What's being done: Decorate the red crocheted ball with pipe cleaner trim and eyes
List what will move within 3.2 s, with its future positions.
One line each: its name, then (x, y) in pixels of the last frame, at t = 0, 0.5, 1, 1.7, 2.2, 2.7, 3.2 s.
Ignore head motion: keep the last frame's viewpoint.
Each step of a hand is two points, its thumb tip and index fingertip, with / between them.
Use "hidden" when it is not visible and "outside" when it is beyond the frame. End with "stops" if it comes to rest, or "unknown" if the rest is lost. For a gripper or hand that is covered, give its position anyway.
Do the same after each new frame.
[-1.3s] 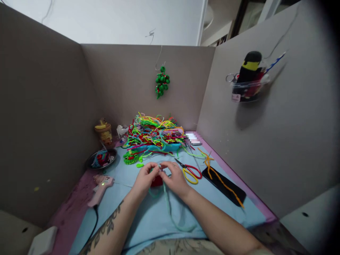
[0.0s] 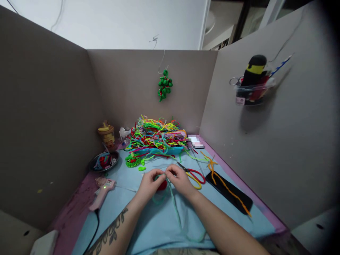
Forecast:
mint green pipe cleaner: (174, 200) (172, 198) (172, 195) (167, 182) (157, 201) (157, 204) (160, 205)
left hand: (165, 176)/(165, 176) (166, 173)/(164, 179) (162, 168)/(160, 172) (151, 161)/(149, 164) (158, 167)/(157, 171) (162, 172)/(163, 175) (162, 174)/(157, 171)
right hand: (166, 172)/(167, 176) (167, 172)/(167, 176) (164, 169)/(162, 168) (150, 160)/(147, 159) (157, 170)/(157, 168) (162, 171)/(161, 170) (160, 175)/(163, 173)

